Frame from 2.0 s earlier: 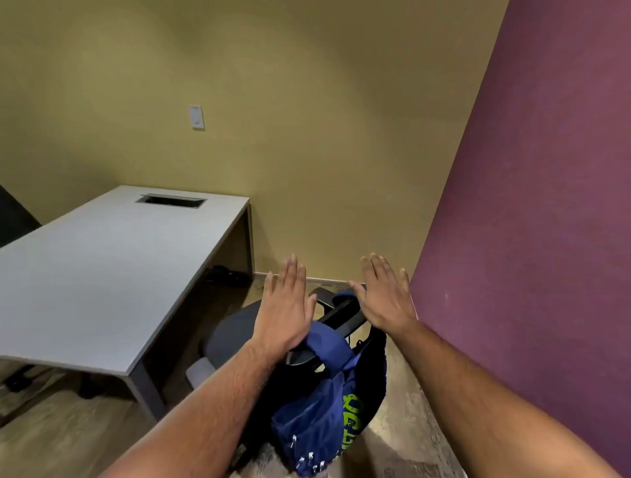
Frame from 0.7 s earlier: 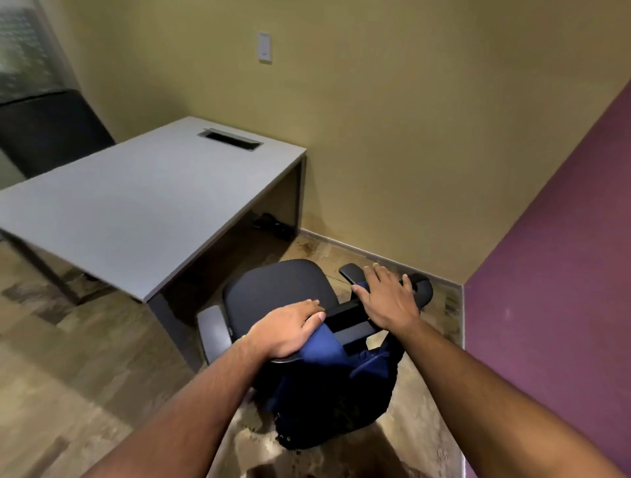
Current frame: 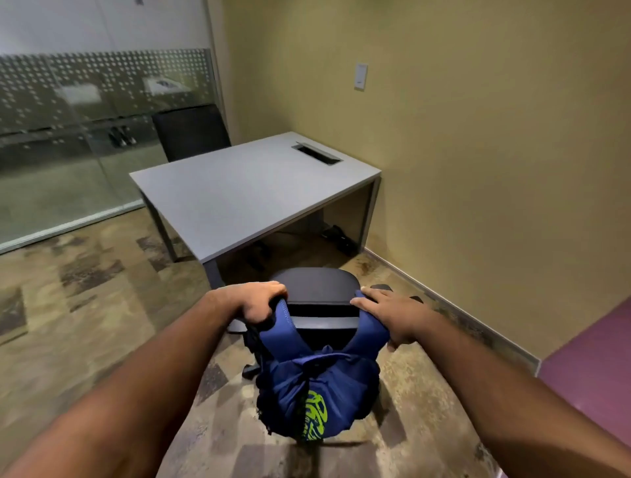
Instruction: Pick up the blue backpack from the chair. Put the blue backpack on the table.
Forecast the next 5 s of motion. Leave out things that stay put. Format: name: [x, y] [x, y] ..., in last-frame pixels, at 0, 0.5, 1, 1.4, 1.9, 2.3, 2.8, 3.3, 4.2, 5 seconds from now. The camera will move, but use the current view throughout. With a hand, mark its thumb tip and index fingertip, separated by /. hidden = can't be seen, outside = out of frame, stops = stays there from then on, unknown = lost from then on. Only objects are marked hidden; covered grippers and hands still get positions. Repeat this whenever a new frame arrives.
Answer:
blue backpack with green lettering: [317, 392] [317, 389] [330, 395] [354, 423] [319, 462] [326, 468] [352, 465] [343, 463] [456, 409] [489, 330]
left hand: [269, 316]/[284, 305] [251, 328]/[271, 293] [259, 342]/[254, 319] [321, 343]/[319, 321] [323, 360]/[322, 339] [261, 379]/[289, 344] [318, 456]/[320, 381] [347, 413]/[341, 407] [491, 346]/[476, 331] [505, 247]/[502, 244]
right hand: [391, 349]/[356, 298] [391, 331]/[374, 299] [414, 322]/[399, 297] [458, 322]/[440, 301] [382, 428]/[383, 419] [342, 438]/[341, 436] [355, 424]/[359, 424] [388, 425]/[388, 408] [560, 363]/[533, 350] [575, 264]/[559, 262]

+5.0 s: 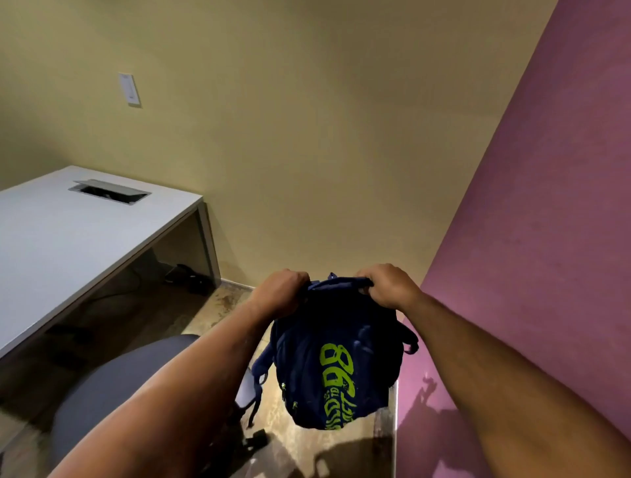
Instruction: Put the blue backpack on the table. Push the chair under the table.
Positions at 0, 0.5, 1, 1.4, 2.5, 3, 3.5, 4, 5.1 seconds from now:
blue backpack with green lettering: [337, 355] [312, 284] [276, 253] [243, 227] [148, 145] [151, 164] [157, 170] [153, 170] [146, 162]
left hand: [305, 292]/[302, 287] [289, 226]/[287, 225] [250, 202]/[249, 201] [211, 177]/[207, 172] [113, 73]/[113, 67] [118, 94]/[120, 91] [138, 112]/[125, 94] [131, 119]/[121, 102] [186, 167]/[170, 159]
right hand: [370, 289]/[357, 292] [331, 229]/[323, 229] [288, 197]/[280, 200] [249, 172]/[243, 174] [142, 76]/[147, 82] [146, 101]/[148, 102] [154, 113]/[146, 98] [146, 116]/[143, 103] [197, 156]/[194, 146]

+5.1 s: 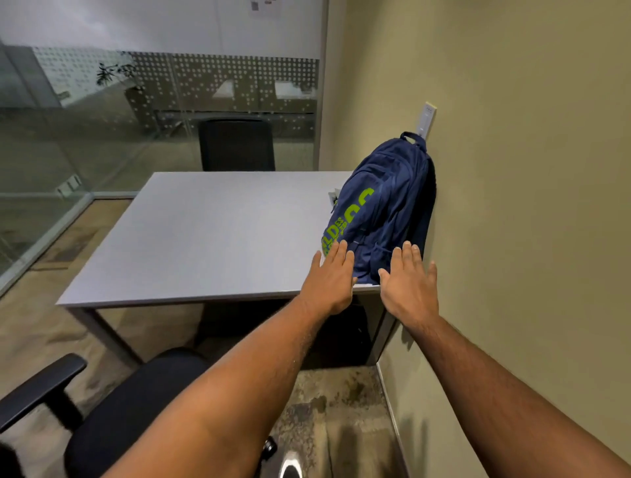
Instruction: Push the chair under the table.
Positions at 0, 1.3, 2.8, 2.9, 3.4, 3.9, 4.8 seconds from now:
black office chair with armrests: [113, 419] [113, 419] [113, 419] [113, 419] [113, 419] outside [49, 476]
left hand: [352, 275]/[348, 248] [170, 465]/[185, 392] outside outside outside outside outside
right hand: [384, 269]/[401, 248] outside/[284, 432] outside outside outside outside outside

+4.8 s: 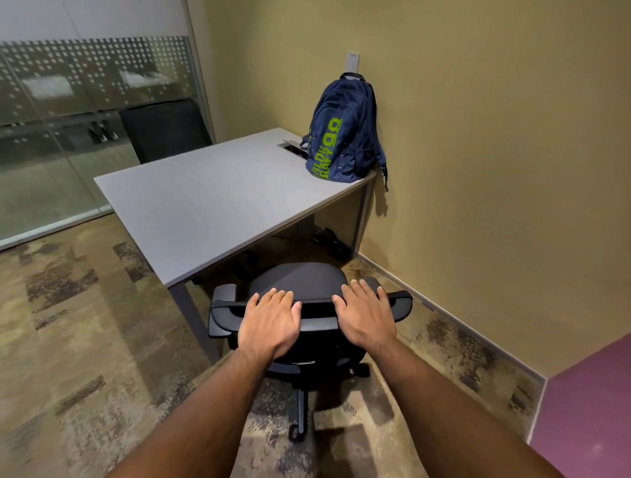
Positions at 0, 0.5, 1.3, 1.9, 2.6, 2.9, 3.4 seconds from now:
black office chair with armrests: [308, 323] [309, 295] [324, 257] [315, 242] [301, 228] stops
left hand: [297, 302]/[291, 294] [309, 260]/[301, 257] [331, 208]/[317, 212] [324, 186]/[313, 196] [310, 176]/[298, 176] [308, 176]/[297, 177] [308, 176]/[300, 185]
right hand: [337, 293]/[345, 282] [344, 251]/[344, 250] [351, 199]/[346, 200] [339, 179]/[334, 184] [328, 166]/[322, 172] stops

